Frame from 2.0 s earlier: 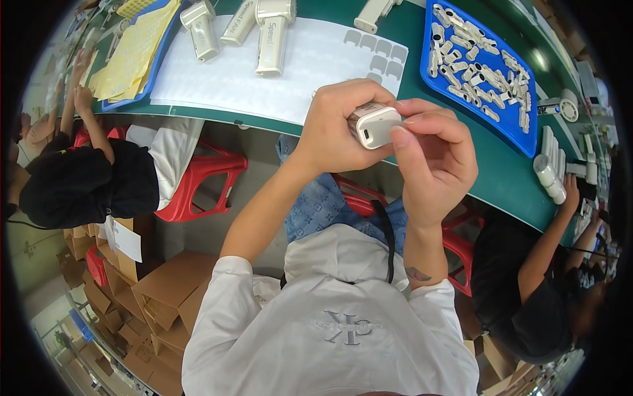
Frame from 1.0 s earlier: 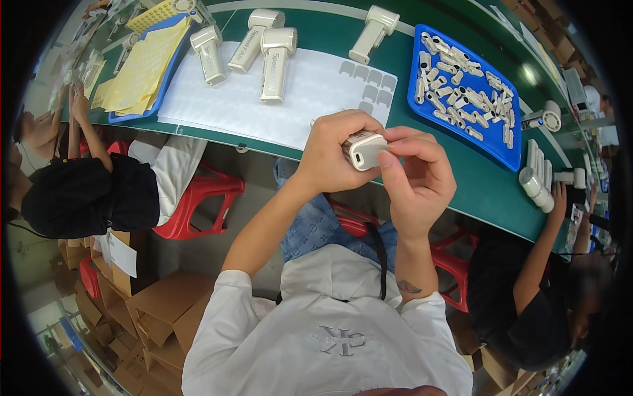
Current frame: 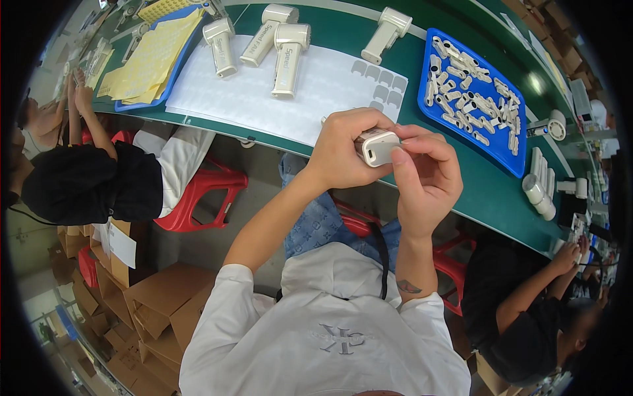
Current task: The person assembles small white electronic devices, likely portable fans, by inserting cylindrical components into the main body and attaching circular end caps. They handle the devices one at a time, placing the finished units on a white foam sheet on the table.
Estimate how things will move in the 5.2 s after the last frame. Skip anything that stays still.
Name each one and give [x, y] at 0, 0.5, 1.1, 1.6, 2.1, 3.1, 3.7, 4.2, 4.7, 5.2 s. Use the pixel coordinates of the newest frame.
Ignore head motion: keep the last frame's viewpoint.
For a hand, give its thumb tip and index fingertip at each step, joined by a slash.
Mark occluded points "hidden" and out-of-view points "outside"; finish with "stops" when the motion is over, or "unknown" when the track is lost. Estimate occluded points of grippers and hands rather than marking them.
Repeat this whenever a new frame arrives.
white handheld fan: [376, 147] [376, 147] [376, 149] [366, 102] [333, 21] [331, 32] stops
white handheld fan: [386, 35] [386, 35] [386, 35] [386, 35] [386, 35] [377, 19] [255, 83] [312, 124] [407, 152] [298, 137]
gray end-cap sticker: [384, 150] [385, 149] [387, 155] [388, 101] hidden hidden hidden hidden hidden hidden
left hand: [393, 158]/[392, 136] [395, 158]/[393, 135] [390, 161]/[391, 138] [383, 121]/[391, 98] [338, 36]/[350, 24] [367, 16]/outside [213, 60]/[224, 43] [313, 106]/[325, 58] [427, 188]/[445, 152] [330, 148]/[332, 110]
right hand: [391, 155]/[406, 143] [392, 153]/[405, 140] [394, 140]/[393, 129] [415, 140]/[408, 129] [406, 165]/[402, 156] [425, 90]/[425, 85] [365, 94]/[363, 96] [381, 102]/[383, 103] [370, 99]/[374, 97] [384, 104]/[388, 102]

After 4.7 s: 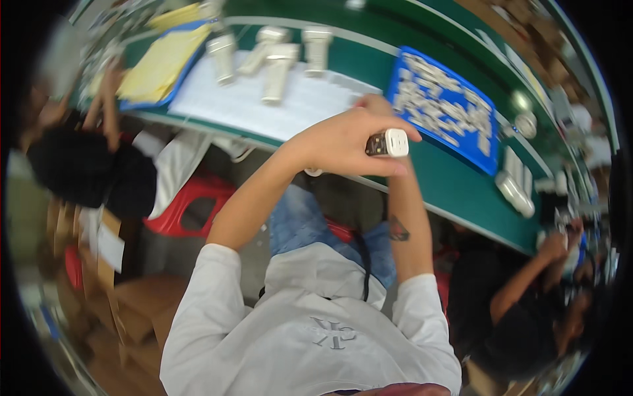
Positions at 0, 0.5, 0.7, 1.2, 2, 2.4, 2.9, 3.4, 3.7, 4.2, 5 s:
white handheld fan: [381, 145] [286, 132] [294, 130] [297, 121] [355, 121] [358, 131] stops
gray end-cap sticker: hidden [360, 116] [363, 119] [368, 119] [399, 111] [364, 125] stops
left hand: [398, 172]/[413, 141] [315, 140]/[318, 109] [319, 143]/[325, 109] [325, 137]/[325, 100] [377, 135]/[374, 116] [374, 144]/[368, 126] stops
right hand: [354, 110]/[358, 109] [366, 114]/[370, 113] [367, 119]/[372, 114] [374, 119]/[375, 116] [403, 110]/[419, 80] [370, 129]/[384, 97] [367, 131]/[379, 103] stops

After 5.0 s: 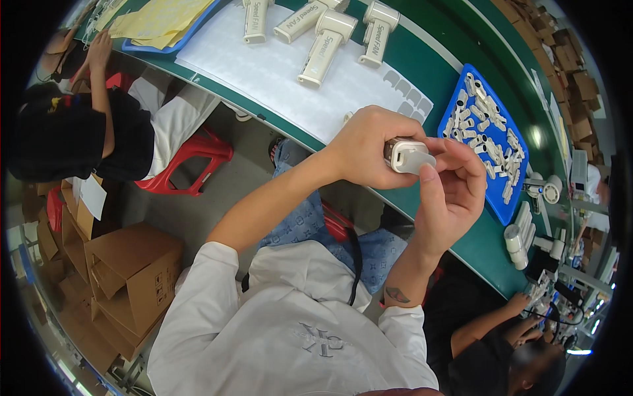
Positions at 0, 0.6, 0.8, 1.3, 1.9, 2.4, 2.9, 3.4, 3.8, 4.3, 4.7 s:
white handheld fan: [402, 154] [402, 154] [403, 155] [404, 154] [405, 152] [427, 61] [417, 66] stops
gray end-cap sticker: [418, 160] [417, 159] [417, 160] [417, 157] [410, 149] hidden hidden hidden hidden hidden hidden
right hand: [419, 169]/[447, 142] [418, 168]/[446, 142] [418, 167]/[446, 141] [416, 162]/[443, 137] [435, 148]/[424, 130] [417, 233]/[413, 224] [356, 210]/[358, 207] [334, 211]/[332, 212] [327, 217]/[325, 218] [324, 213]/[323, 214] [340, 213]/[341, 215]

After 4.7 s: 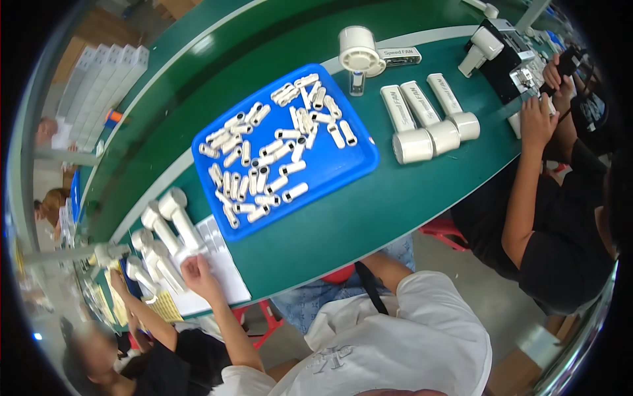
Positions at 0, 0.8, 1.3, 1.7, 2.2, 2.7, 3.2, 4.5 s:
white handheld fan: [407, 127] [407, 127] [407, 127] [407, 127] [404, 124] [327, 240] [309, 231] [310, 236]
left hand: [199, 256]/[198, 259] [206, 242]/[209, 250] [205, 262]/[212, 274] [198, 242]/[207, 250] [207, 240]/[214, 244] [317, 271]/[287, 232] [309, 251]/[281, 222] [302, 248]/[293, 233]
right hand: [326, 258]/[334, 253] [335, 275]/[324, 254] [321, 265]/[318, 251] [335, 266]/[333, 257] [413, 157]/[411, 124] [333, 255]/[310, 222] [305, 154]/[301, 141] [333, 296]/[314, 284]

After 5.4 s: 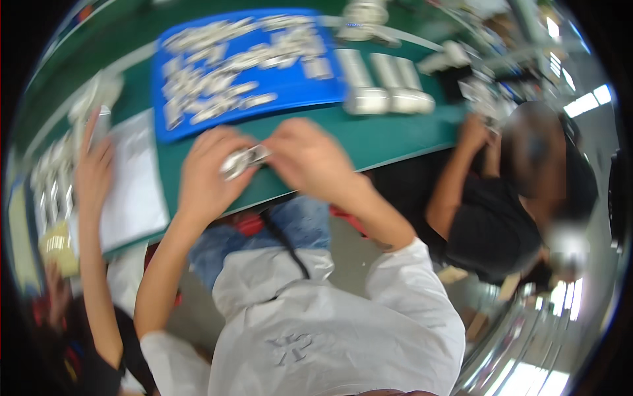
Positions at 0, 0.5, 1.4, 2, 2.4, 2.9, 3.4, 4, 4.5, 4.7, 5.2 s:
white handheld fan: [247, 159] [203, 160] [270, 124] [285, 146] [281, 158] [281, 152] [286, 136] [261, 140] [237, 161] [239, 156] [227, 165]
small white plastic cover with black hole: [254, 155] [257, 151] [263, 143] [279, 183] [274, 188] [274, 185] [275, 179] [240, 192] [201, 222] [202, 219] [191, 224]
left hand: [247, 168]/[246, 146] [237, 166]/[238, 143] [255, 157]/[256, 133] [271, 185]/[263, 169] [271, 193]/[264, 171] [271, 184]/[260, 159] [262, 181]/[256, 160] [244, 207]/[213, 175] [208, 232]/[184, 205] [208, 231]/[185, 200] [197, 233]/[175, 206]
right hand: [273, 159]/[267, 150] [257, 165]/[258, 159] [279, 144]/[269, 135] [287, 183]/[270, 150] [285, 188]/[270, 157] [282, 184]/[269, 154] [280, 177]/[268, 150] [262, 168]/[248, 117] [200, 217]/[173, 137] [202, 216]/[176, 135] [189, 219]/[160, 143]

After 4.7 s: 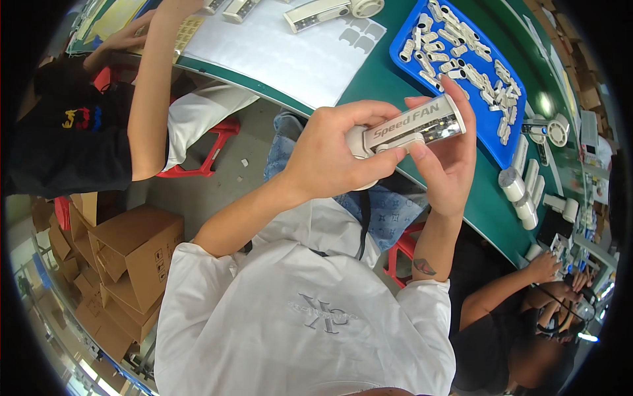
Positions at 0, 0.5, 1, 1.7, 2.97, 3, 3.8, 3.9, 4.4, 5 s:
white handheld fan: [405, 130] [390, 124] [345, 102] [336, 38] [337, 38] [337, 39] [334, 32] [334, 31] [320, 23] [311, 20]
small white plastic cover with black hole: [400, 144] [388, 137] [350, 113] [344, 30] [346, 31] [346, 32] hidden hidden hidden hidden
white sticker backing sheet: [287, 51] [287, 51] [287, 51] [287, 51] [287, 51] [287, 51] [271, 43] [272, 43] [288, 61] [278, 76]
left hand: [395, 155]/[395, 118] [386, 147]/[381, 112] [350, 128]/[342, 84] [353, 43]/[337, 28] [355, 43]/[338, 33] [355, 44]/[339, 34] [352, 35]/[334, 28] [351, 32]/[332, 27] [339, 24]/[323, 20] [325, 20]/[313, 17]
right hand: [411, 143]/[444, 80] [399, 133]/[428, 69] [368, 104]/[373, 75] [322, 110]/[318, 87] [319, 107]/[319, 92] [319, 107]/[319, 92] [321, 98]/[321, 92] [322, 101]/[323, 94] [333, 115]/[333, 113] [335, 147]/[336, 143]

